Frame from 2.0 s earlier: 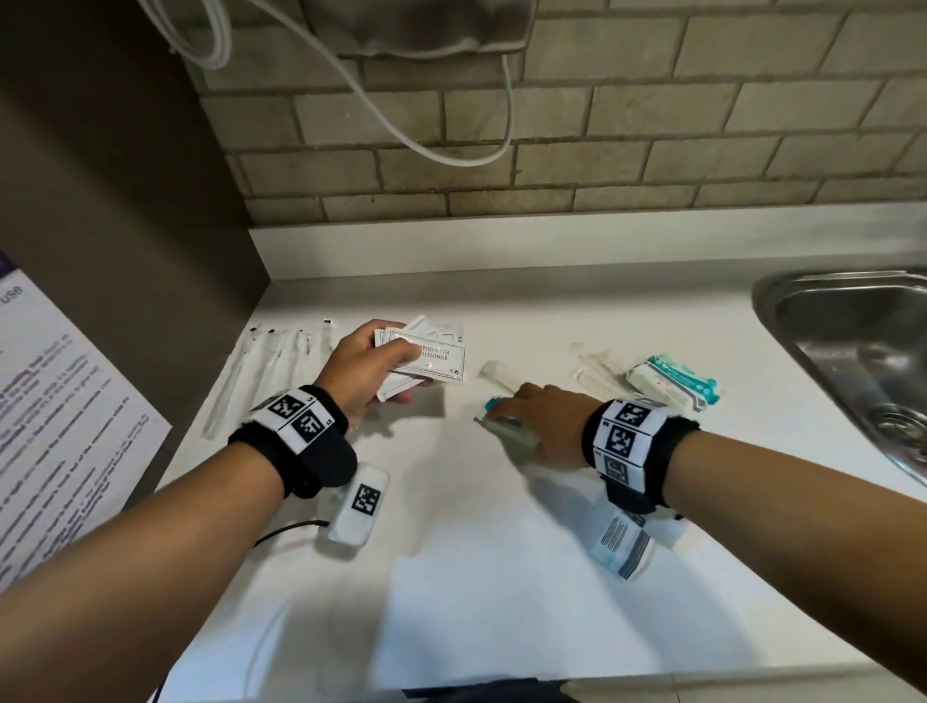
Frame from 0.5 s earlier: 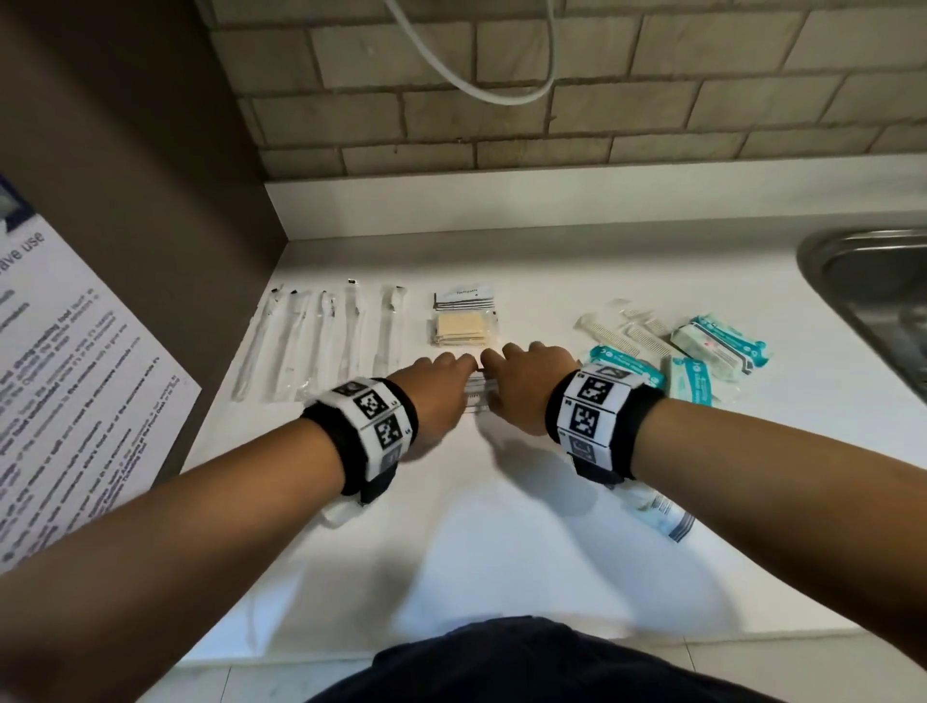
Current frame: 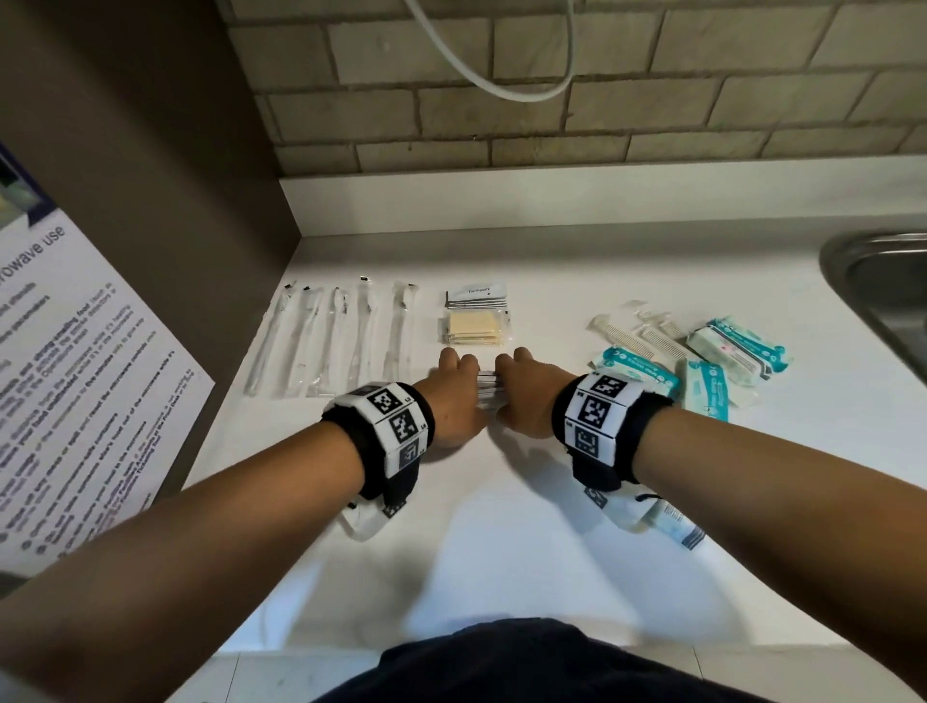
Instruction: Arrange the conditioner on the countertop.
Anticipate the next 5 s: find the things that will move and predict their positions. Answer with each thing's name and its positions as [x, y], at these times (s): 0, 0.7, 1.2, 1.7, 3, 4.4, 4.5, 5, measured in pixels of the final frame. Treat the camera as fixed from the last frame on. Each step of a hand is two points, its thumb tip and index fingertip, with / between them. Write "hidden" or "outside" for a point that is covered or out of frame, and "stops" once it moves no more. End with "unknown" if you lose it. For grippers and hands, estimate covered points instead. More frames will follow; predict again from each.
stack of white conditioner sachets: [488, 388] [478, 382] [480, 377] [484, 370] [477, 369] [475, 367] [475, 366] [496, 369]
left hand: [483, 408]/[469, 379] [463, 379]/[457, 371] [466, 369]/[447, 366] [482, 404]/[468, 347] [458, 401]/[461, 361] [460, 400]/[457, 348] [459, 402]/[457, 349] [553, 336]/[538, 296]
right hand: [498, 407]/[501, 379] [516, 389]/[510, 371] [510, 373]/[525, 376] [497, 405]/[499, 365] [498, 396]/[499, 364] [500, 399]/[505, 372] [501, 400]/[506, 370] [603, 339]/[604, 317]

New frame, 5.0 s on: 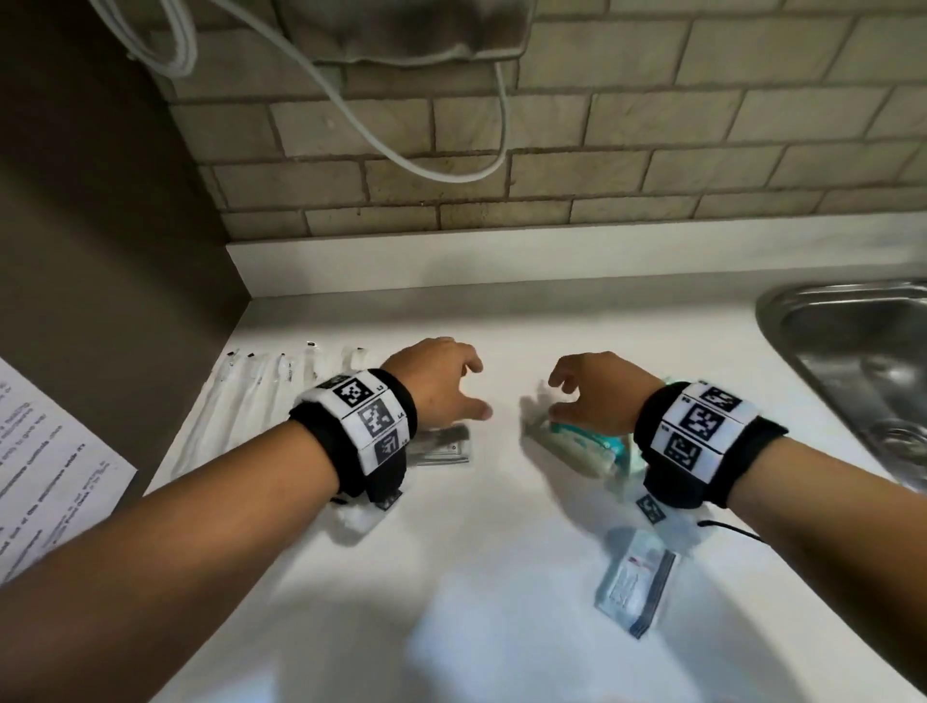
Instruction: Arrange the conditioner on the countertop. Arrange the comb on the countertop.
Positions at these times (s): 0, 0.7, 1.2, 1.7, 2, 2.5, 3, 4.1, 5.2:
comb in clear wrapper: hidden [598, 387] [600, 365] [548, 382] [512, 404] hidden hidden [538, 401] [538, 401]
comb in clear wrapper: hidden hidden hidden hidden hidden hidden [640, 367] [570, 425] hidden
teal and white wet wipe packet: [584, 446] [584, 446] [584, 446] [584, 446] [584, 446] [595, 451] [590, 405] [658, 526] [757, 387]
teal and white wet wipe packet: [653, 452] [653, 452] [653, 452] [653, 452] [653, 452] [653, 452] [653, 452] [669, 487] [754, 467]
wet wipe packet with white printed back: [636, 583] [636, 583] [636, 583] [636, 583] [636, 583] [636, 583] [636, 583] [649, 596] [711, 454]
wet wipe packet with white printed back: hidden hidden [693, 393] [684, 373] hidden hidden hidden [675, 367] [675, 367]
teal and white wet wipe packet: hidden hidden [672, 360] [655, 350] [688, 350] stops
left hand: [493, 411]/[479, 366] [580, 406]/[568, 373] [586, 351]/[592, 322] [550, 346]/[560, 326] [526, 371]/[528, 353] [621, 428]/[581, 391] [600, 438]/[586, 393] [716, 596]/[662, 495] [753, 409]/[733, 383]
right hand: [545, 409]/[546, 385] [633, 414]/[651, 373] [649, 403]/[664, 343] [657, 387]/[650, 322] [652, 367]/[655, 355] [645, 415]/[651, 395] [632, 389]/[636, 366] [637, 468]/[653, 430] [767, 495]/[732, 446]

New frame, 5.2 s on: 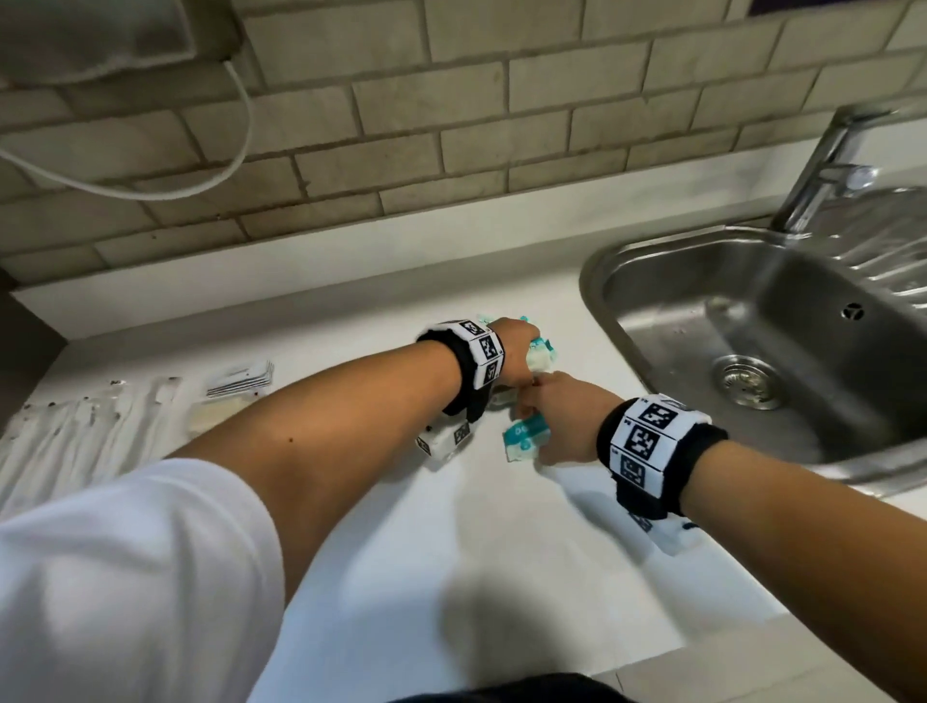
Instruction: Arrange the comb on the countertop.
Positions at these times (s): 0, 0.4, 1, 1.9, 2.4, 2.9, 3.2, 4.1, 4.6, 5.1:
comb in clear wrapper: hidden hidden hidden [355, 414] [338, 393] [317, 381] [317, 380] [323, 398] stops
teal and white wet wipe packet: [537, 355] [506, 356] [506, 349] [505, 363] stops
teal and white wet wipe packet: [526, 435] [517, 438] [521, 435] [570, 407] stops
wet wipe packet with white printed back: [470, 431] [489, 388] [526, 391] stops
left hand: [541, 376]/[531, 353] [507, 376]/[496, 343] [501, 349]/[501, 332] [326, 471]/[309, 470] [320, 456]/[326, 437] [342, 434]/[345, 426] [360, 445]/[340, 423] [418, 444]/[414, 416] [421, 460]/[423, 429] [402, 416]/[396, 396]
right hand: [536, 461]/[515, 417] [546, 452]/[515, 414] [552, 443]/[538, 418] [363, 443]/[367, 433] [373, 440]/[375, 416] [377, 411]/[367, 381] [377, 428]/[368, 391] [427, 393]/[415, 386] [424, 430]/[430, 402] [428, 420]/[435, 392]

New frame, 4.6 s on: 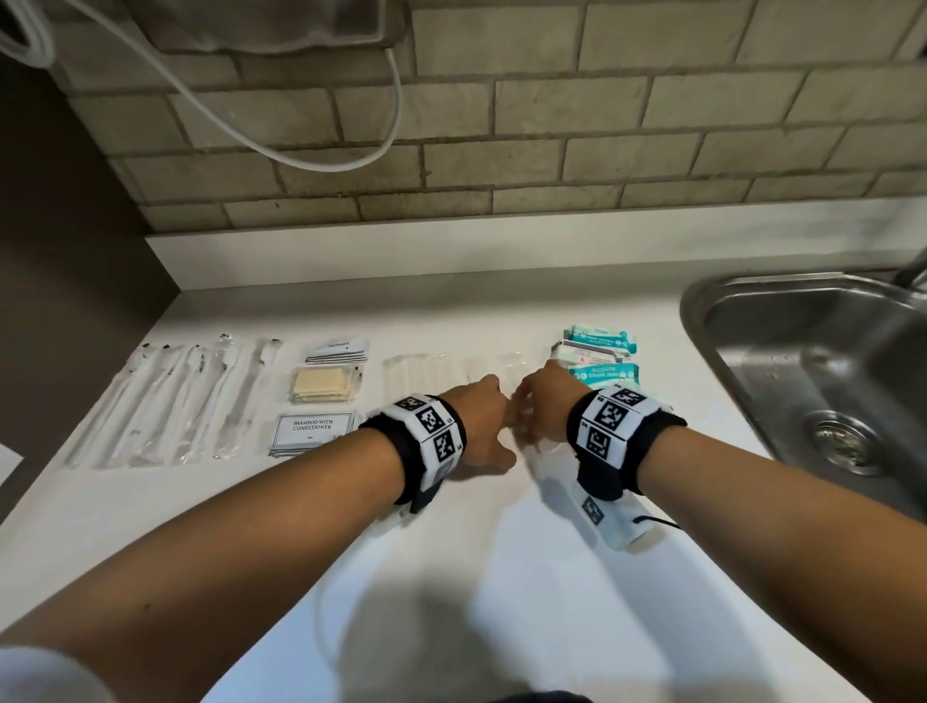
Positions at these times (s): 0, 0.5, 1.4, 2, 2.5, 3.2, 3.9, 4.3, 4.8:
comb in clear wrapper: [446, 371] [446, 371] [446, 371] [446, 371] [441, 389] [439, 386] [444, 387] [444, 387] [448, 392]
comb in clear wrapper: [510, 377] [492, 376] [494, 392] [494, 392] [494, 392] [494, 392] [494, 392] [486, 388] [478, 389]
left hand: [517, 462]/[516, 430] [503, 415]/[497, 394] [493, 418]/[479, 422] [406, 450]/[407, 426] [390, 474]/[404, 432] [402, 476]/[401, 433] [426, 455]/[430, 421] [467, 463]/[464, 436] [470, 468]/[467, 446]
right hand: [520, 432]/[524, 405] [526, 423]/[532, 396] [523, 431]/[524, 410] [432, 470]/[419, 407] [415, 484]/[416, 418] [401, 486]/[415, 416] [447, 458]/[452, 405] [508, 472]/[494, 430] [492, 460]/[489, 430]

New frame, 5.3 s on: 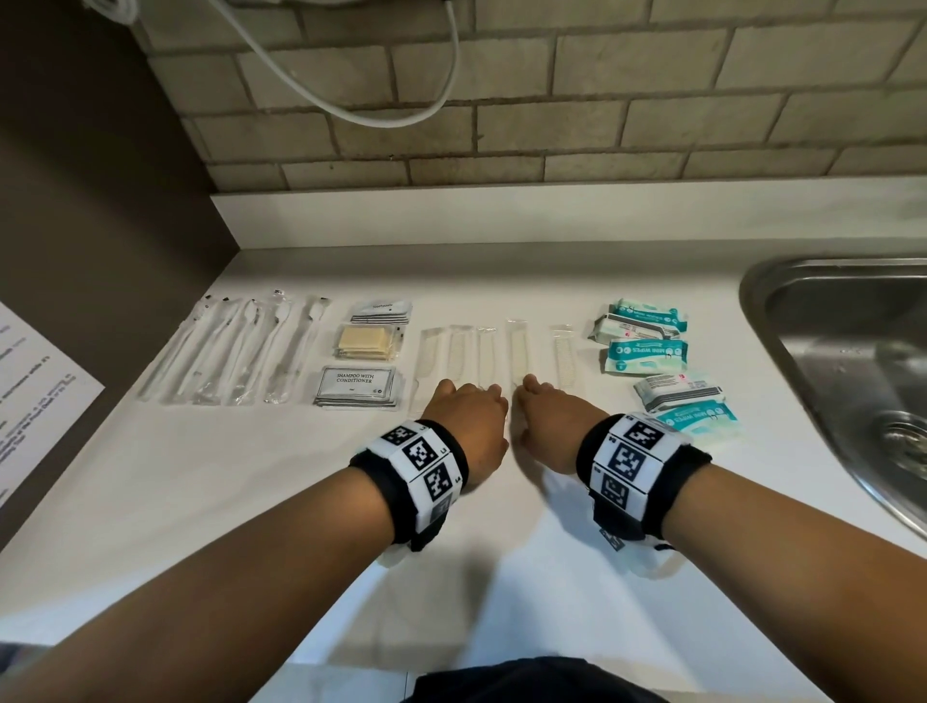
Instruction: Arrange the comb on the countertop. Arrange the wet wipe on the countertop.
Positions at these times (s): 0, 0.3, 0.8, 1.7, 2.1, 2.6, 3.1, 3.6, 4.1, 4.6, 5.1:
teal and white wet wipe packet: [646, 357] [646, 357] [646, 357] [646, 357] [646, 357] [646, 357] [646, 357] [643, 355] [643, 357] [667, 358] [683, 330]
left hand: [508, 431]/[501, 411] [507, 431]/[500, 415] [522, 424]/[521, 391] [527, 412]/[532, 409] [524, 412]/[533, 409] [525, 416]/[531, 414] [544, 393]/[546, 387] [638, 293]/[647, 287] [636, 318]/[636, 307] [622, 308]/[626, 300] [632, 319]/[642, 309]
right hand: [527, 432]/[522, 386] [527, 433]/[521, 387] [552, 419]/[546, 386] [550, 418]/[551, 413] [552, 414]/[556, 406] [555, 416]/[557, 406] [566, 409]/[557, 395] [670, 347]/[665, 327] [676, 362]/[667, 343] [692, 364]/[681, 337] [664, 316]/[665, 308]

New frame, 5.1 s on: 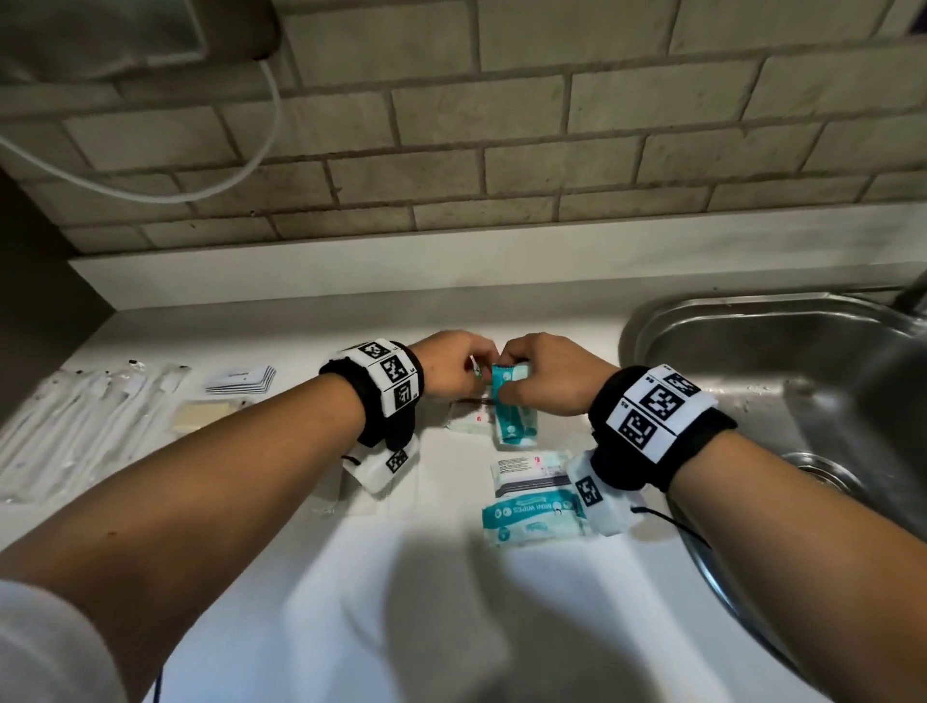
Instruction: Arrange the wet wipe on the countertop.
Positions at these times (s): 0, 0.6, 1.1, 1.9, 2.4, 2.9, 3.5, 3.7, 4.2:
teal and white wet wipe packet: [513, 406] [517, 372] [536, 398] [507, 445] [522, 455] stops
teal and white wet wipe packet: [535, 517] [535, 517] [535, 517] [535, 517] [535, 517] [521, 531] [569, 591] [589, 549] [583, 478]
wet wipe packet with white printed back: [532, 474] [532, 474] [532, 474] [532, 474] [532, 474] [515, 479] [532, 519] [533, 528] [544, 548]
wet wipe packet with white printed back: [469, 416] [470, 419] [454, 394] [467, 421] [494, 441] stops
teal and white wet wipe packet: [484, 377] [502, 386] [502, 386] [502, 386] [510, 381] [496, 388] stops
left hand: [483, 385]/[497, 372] [486, 394]/[495, 375] [433, 397]/[447, 363] [508, 395]/[515, 381] [512, 406]/[513, 386] [509, 472]/[524, 460] [519, 517]/[580, 491] [531, 525]/[566, 493] [525, 558]/[536, 506]
right hand: [495, 390]/[498, 380] [507, 338]/[506, 326] [521, 367]/[514, 360] [507, 428]/[493, 421] [521, 436]/[500, 424] [529, 544]/[526, 504] [589, 615]/[578, 560] [583, 575]/[585, 520] [580, 503]/[591, 460]

